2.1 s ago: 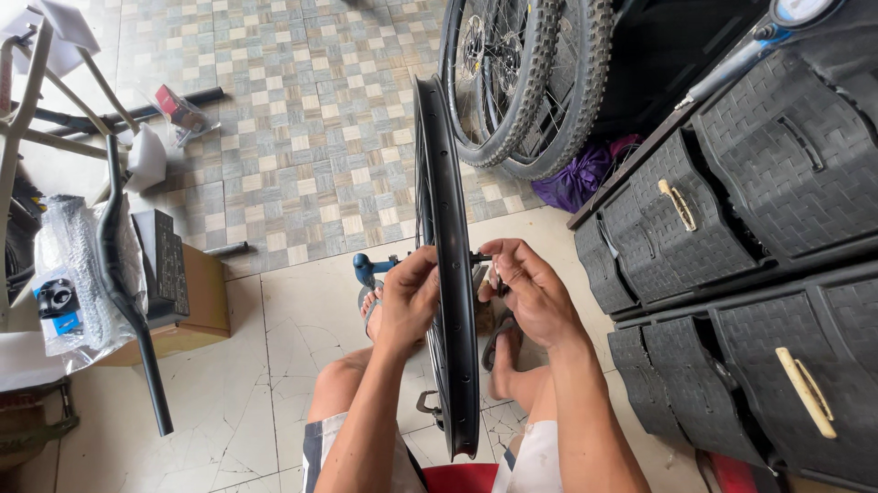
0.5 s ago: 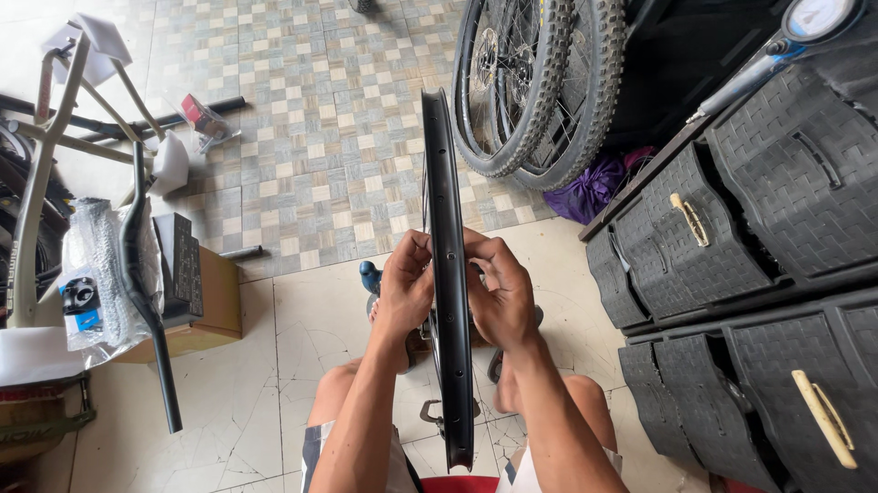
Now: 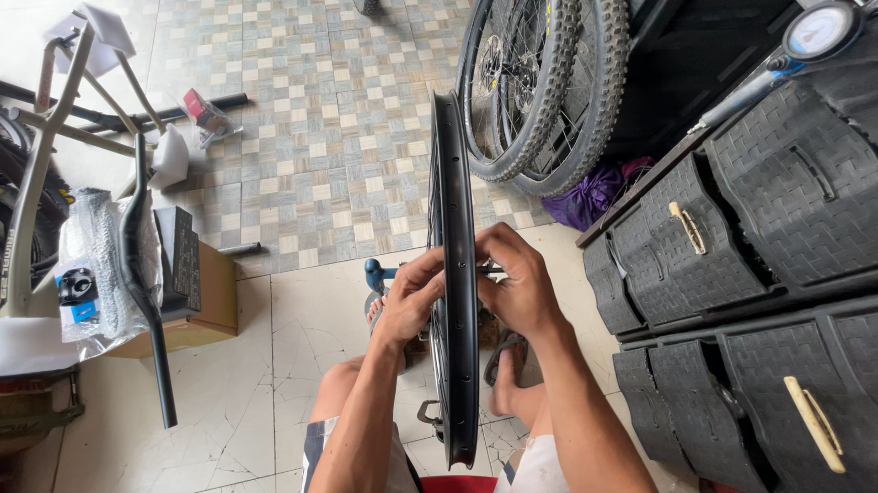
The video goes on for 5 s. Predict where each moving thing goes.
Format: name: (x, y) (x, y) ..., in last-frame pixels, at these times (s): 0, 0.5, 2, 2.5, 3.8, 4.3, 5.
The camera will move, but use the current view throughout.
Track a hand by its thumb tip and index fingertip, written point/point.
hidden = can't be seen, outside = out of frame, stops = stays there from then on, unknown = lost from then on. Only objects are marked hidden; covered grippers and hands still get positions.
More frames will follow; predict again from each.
left hand: (450, 268)/(463, 256) (449, 273)/(478, 274) (454, 284)/(477, 277) (456, 273)/(480, 272) (449, 287)/(475, 278) stops
right hand: (456, 273)/(461, 253) (462, 291)/(475, 265) (461, 298)/(471, 267) (469, 310)/(463, 278) (468, 297)/(475, 269) stops

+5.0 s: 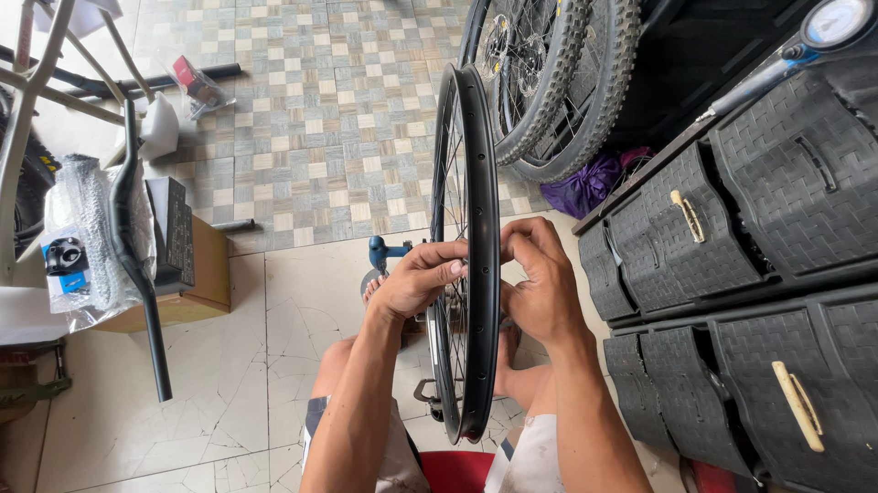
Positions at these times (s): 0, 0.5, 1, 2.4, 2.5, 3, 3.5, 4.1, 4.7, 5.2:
small metal spoke wrench: hidden hidden hidden (519, 260) (513, 266) (513, 275) (537, 309) (534, 306) (537, 283) hidden
left hand: (459, 263)/(483, 259) (461, 261)/(483, 259) (465, 269)/(483, 274) (483, 252)/(472, 242) (478, 252)/(474, 244) (491, 270)/(479, 257) (492, 280)/(485, 268) (490, 275)/(486, 261) (483, 250)/(489, 244) (479, 245)/(473, 231)
right hand: (472, 274)/(487, 248) (473, 280)/(485, 243) (480, 296)/(470, 260) (527, 262)/(519, 237) (525, 274)/(521, 245) (520, 276)/(513, 278) (494, 299)/(511, 260) (493, 293)/(505, 258) (501, 270)/(511, 242) (480, 259)/(487, 247)

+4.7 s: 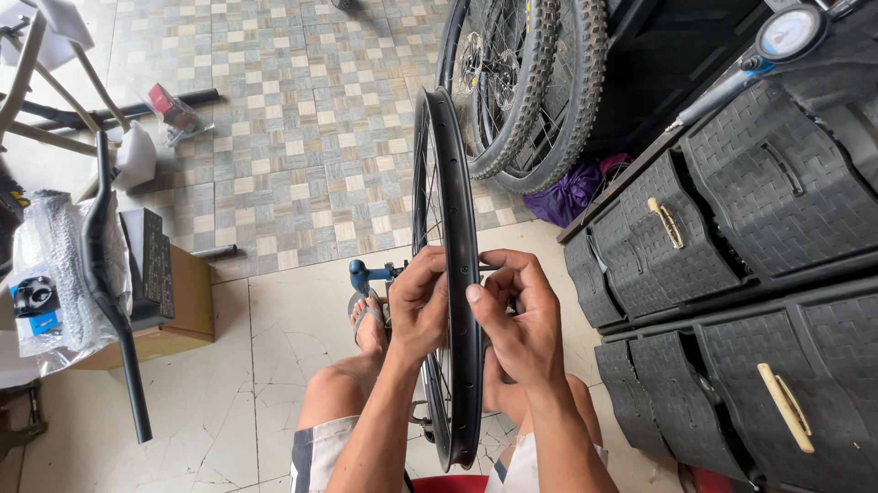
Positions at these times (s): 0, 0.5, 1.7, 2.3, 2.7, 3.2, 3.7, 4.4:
small metal spoke wrench: (512, 304) hidden hidden (489, 263) (495, 275) hidden hidden hidden
left hand: (457, 273)/(463, 266) (453, 268)/(446, 254) (457, 265)/(468, 256) (457, 273)/(459, 269) (452, 280)/(446, 247) (449, 281)/(447, 261) (450, 278)/(456, 279) (445, 275)/(469, 276)
right hand: (474, 293)/(483, 264) (459, 279)/(465, 266) (461, 283)/(463, 261) (498, 259)/(487, 239) (473, 264)/(472, 257) (464, 283)/(462, 271) (460, 290)/(458, 270) (452, 306)/(452, 275)

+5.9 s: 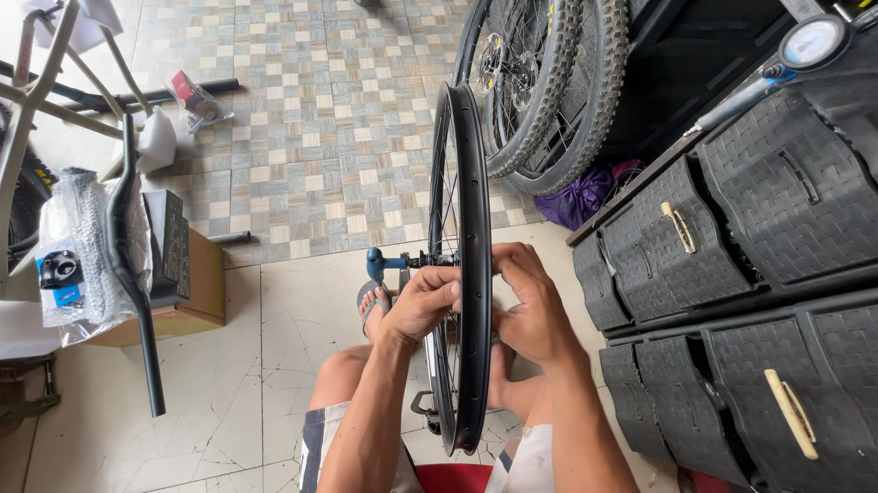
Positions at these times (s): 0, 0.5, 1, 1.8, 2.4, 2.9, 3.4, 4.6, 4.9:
left hand: (462, 286)/(480, 284) (463, 277)/(480, 278) (459, 254)/(472, 276) (461, 278)/(480, 283) (474, 244)/(462, 232) (479, 244)/(475, 226) (479, 225)/(469, 219) (485, 259)/(478, 245) (474, 273)/(480, 260)
right hand: (464, 302)/(478, 271) (475, 304)/(477, 260) (463, 275)/(483, 259) (476, 309)/(468, 279) (493, 304)/(492, 290) (491, 261)/(488, 246) (470, 248)/(471, 238) (476, 260)/(472, 249) (471, 265)/(472, 256)

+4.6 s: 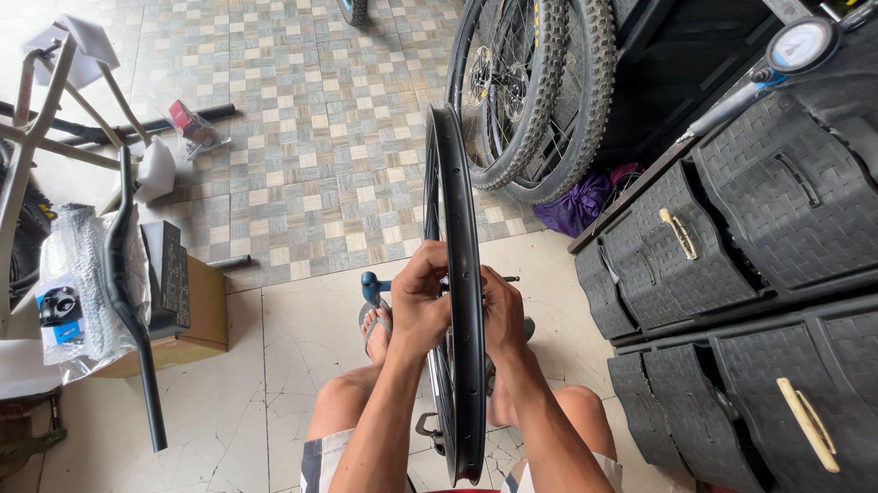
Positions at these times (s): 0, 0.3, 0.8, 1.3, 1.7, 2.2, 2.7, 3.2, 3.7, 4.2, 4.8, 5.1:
small metal spoke wrench: hidden hidden hidden hidden hidden (483, 288) (486, 292) (487, 294) (492, 297) (528, 308) (531, 323) (528, 323)
left hand: (472, 285)/(464, 271) (462, 300)/(467, 287) (466, 298)/(466, 284) (463, 306)/(465, 292) (472, 264)/(456, 249) (459, 276)/(456, 267) (461, 280)/(455, 273) (468, 283)/(461, 273) (468, 283)/(474, 273) (476, 283)/(474, 273) (477, 299)/(480, 286) (480, 298)/(479, 284)
right hand: (466, 282)/(461, 270) (461, 288)/(462, 277) (467, 292)/(463, 285) (471, 296)/(468, 289) (471, 294)/(476, 274) (464, 281)/(468, 276) (462, 284)/(466, 280) (465, 287)/(468, 284) (468, 294)/(467, 285) (491, 289)/(497, 288) (493, 305)/(501, 305) (491, 306)/(501, 307)

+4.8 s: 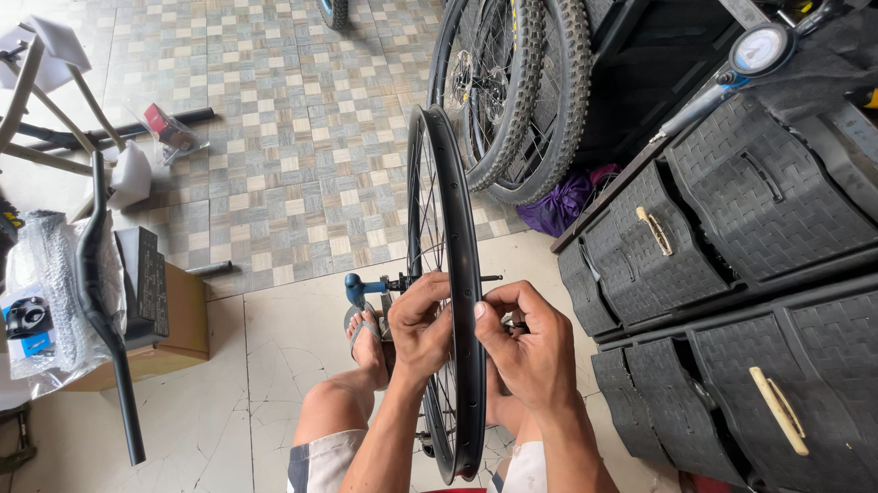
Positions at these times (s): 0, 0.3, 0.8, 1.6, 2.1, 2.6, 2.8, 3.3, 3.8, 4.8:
small metal spoke wrench: (514, 326) (512, 326) (511, 325) (513, 325) (513, 327) (511, 328) (512, 329) (513, 331) (511, 334) (511, 344)
left hand: (462, 302)/(464, 290) (464, 302)/(463, 288) (466, 302)/(459, 285) (468, 303)/(460, 290) (463, 306)/(464, 297) (471, 305)/(461, 293) (468, 306)/(461, 293) (461, 303)/(466, 296) (465, 311)/(461, 297) (449, 310)/(457, 307)
right hand: (477, 309)/(485, 308) (475, 309)/(485, 311) (474, 309)/(483, 307) (477, 310)/(486, 310) (475, 314)/(485, 314) (475, 314)/(486, 313) (476, 315)/(487, 313) (478, 317)/(487, 316) (475, 318)/(486, 318) (476, 330)/(484, 329)

